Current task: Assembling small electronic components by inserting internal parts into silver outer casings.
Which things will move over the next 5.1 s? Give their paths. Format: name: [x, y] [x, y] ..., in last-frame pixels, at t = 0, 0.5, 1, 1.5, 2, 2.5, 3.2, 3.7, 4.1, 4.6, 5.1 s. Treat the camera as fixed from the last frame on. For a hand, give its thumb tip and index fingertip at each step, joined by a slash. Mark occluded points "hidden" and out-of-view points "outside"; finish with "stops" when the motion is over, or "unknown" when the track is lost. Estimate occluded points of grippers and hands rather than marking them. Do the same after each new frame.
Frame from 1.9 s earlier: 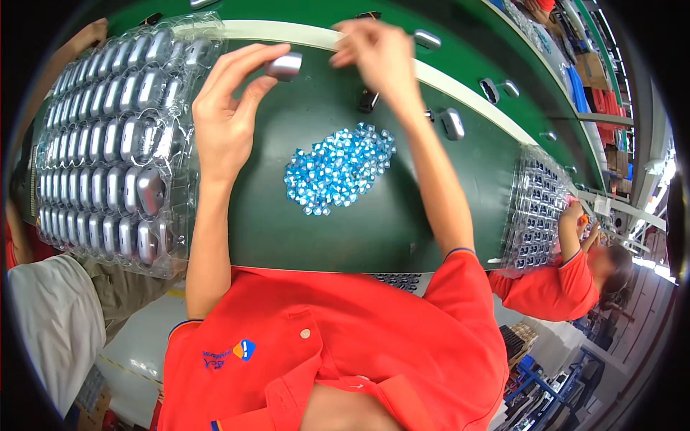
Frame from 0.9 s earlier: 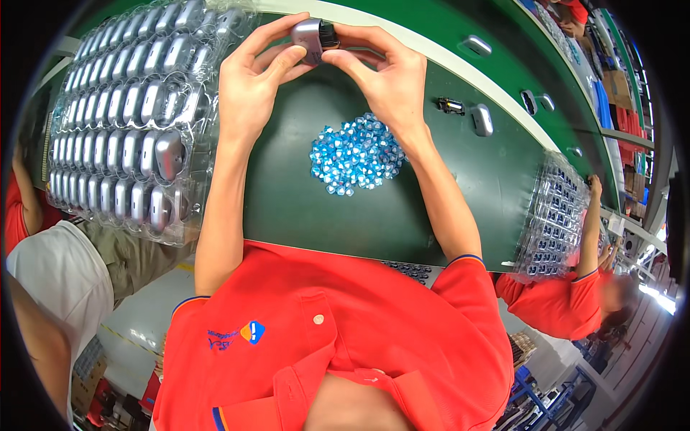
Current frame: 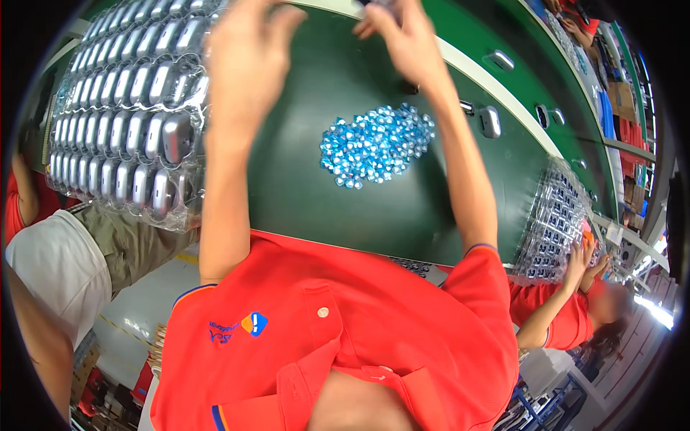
silver outer casing: [379, 6] hidden hidden hidden hidden [505, 61] stops
silver outer casing: hidden hidden [331, 46] [325, 38] [341, 53] [354, 78] [320, 46] [324, 45] [325, 54] [336, 62] [281, 41]
black inner module: hidden hidden hidden hidden hidden hidden outside [352, 46] [347, 58] [352, 64] [279, 41]
left hand: [284, 19]/outside [187, 34]/[179, 12] [320, 49]/outside [318, 47]/[313, 15] [329, 62]/[339, 35] [334, 78]/[356, 59] [307, 62]/[309, 28] [323, 62]/[316, 28] [322, 68]/[318, 33] [324, 73]/[331, 35] [262, 47]/[257, 5]
right hand: [363, 13]/[356, 13] [375, 80]/[374, 67] [363, 123]/[361, 115] [361, 53]/[356, 45] [356, 58]/[357, 56] [354, 66]/[349, 55] outside [350, 66]/[361, 35] [351, 63]/[343, 42] [341, 67]/[306, 63] [285, 59]/[261, 50]

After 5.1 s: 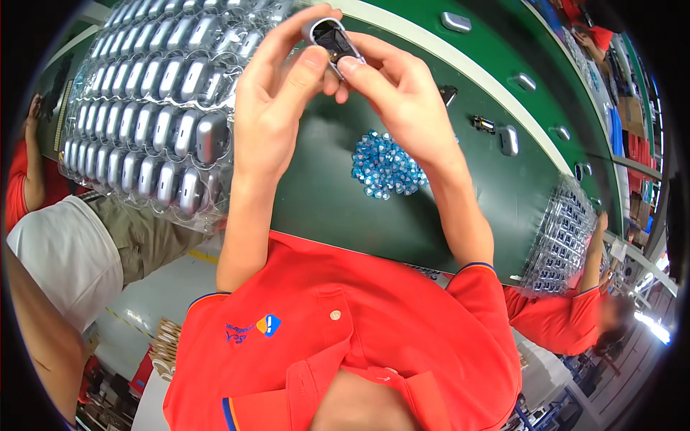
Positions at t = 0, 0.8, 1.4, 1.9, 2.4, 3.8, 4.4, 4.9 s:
silver outer casing: [330, 45] hidden hidden [519, 73] stops
silver outer casing: [210, 138] [207, 136] [278, 96] [347, 53] [346, 61] [344, 96] [329, 94] [334, 89]
black inner module: hidden hidden hidden hidden hidden hidden [366, 14] [363, 92]
left hand: [318, 49]/[311, 6] [219, 123]/[210, 87] [273, 96]/[269, 58] [342, 52]/[343, 40] [354, 74]/[353, 47] [348, 112]/[341, 81] [343, 114]/[328, 84] [352, 112]/[334, 83]
right hand: [339, 64]/[312, 51] outside [401, 118]/[384, 105] [391, 138]/[375, 130] [374, 61]/[369, 54] outside [369, 27]/[370, 2] [372, 111]/[374, 78]

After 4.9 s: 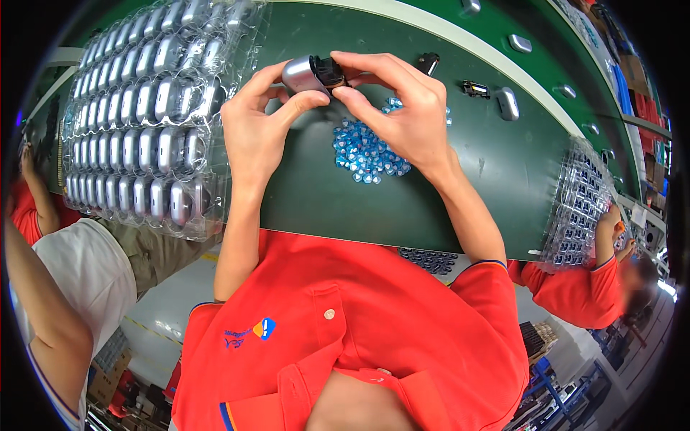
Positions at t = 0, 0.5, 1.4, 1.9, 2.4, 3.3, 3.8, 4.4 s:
silver outer casing: [303, 75] [310, 88] hidden hidden outside stops
black inner module: [329, 73] [333, 92] hidden hidden hidden hidden hidden hidden
silver outer casing: hidden hidden hidden [254, 71] [298, 56] [313, 60] [311, 62] [302, 61]
left hand: [324, 97]/[303, 70] [328, 112]/[319, 80] [171, 83]/[156, 59] [241, 78]/[235, 37] [292, 63]/[289, 38] [302, 67]/[310, 49] [299, 70]/[307, 47] [300, 74]/[299, 48]
right hand: [344, 92]/[338, 57] [341, 92]/[321, 72] outside [363, 111]/[346, 103] [339, 87]/[332, 78] [320, 52]/[316, 45] [326, 55]/[312, 44] outside

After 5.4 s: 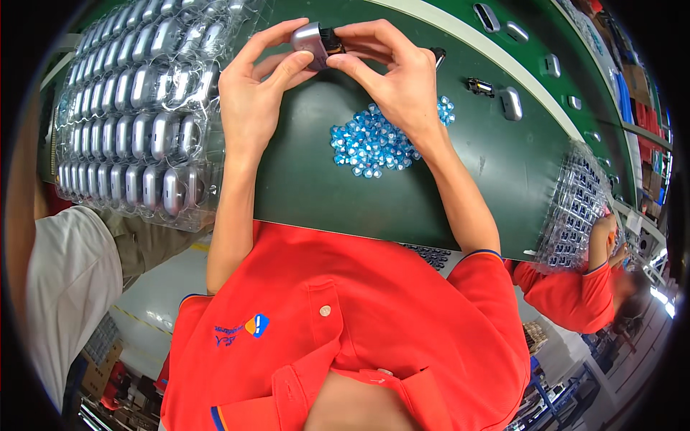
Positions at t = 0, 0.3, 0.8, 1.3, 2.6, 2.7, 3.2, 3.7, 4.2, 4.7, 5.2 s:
silver outer casing: [308, 45] [319, 60] [317, 67] hidden hidden hidden hidden [491, 13] stops
black inner module: [331, 43] [335, 56] [320, 65] hidden hidden hidden hidden hidden hidden hidden hidden
silver outer casing: hidden hidden hidden hidden [336, 74] [334, 74] [352, 74] [334, 57] [331, 54] [334, 59] [343, 89]
black inner module: [438, 56] [438, 56] [438, 56] [438, 56] [438, 56] [438, 56] [438, 56] [429, 54] [357, 55] [357, 58] [363, 95]
left hand: [308, 53]/[302, 25] [317, 68]/[315, 35] [302, 81]/[304, 31] [170, 27]/[154, 13] [327, 61]/[333, 50] [328, 61]/[333, 53] [345, 86]/[350, 54] [337, 77]/[334, 45] [334, 68]/[324, 44] [336, 73]/[329, 50] [347, 103]/[351, 72]
right hand: [335, 62]/[340, 31] [344, 57]/[328, 39] [332, 55]/[306, 54] [431, 5]/outside [358, 57]/[360, 45] [358, 59]/[359, 45] [362, 61]/[356, 48] [416, 60]/[419, 46] [364, 70]/[363, 39] [358, 74]/[357, 47] [367, 92]/[330, 83]

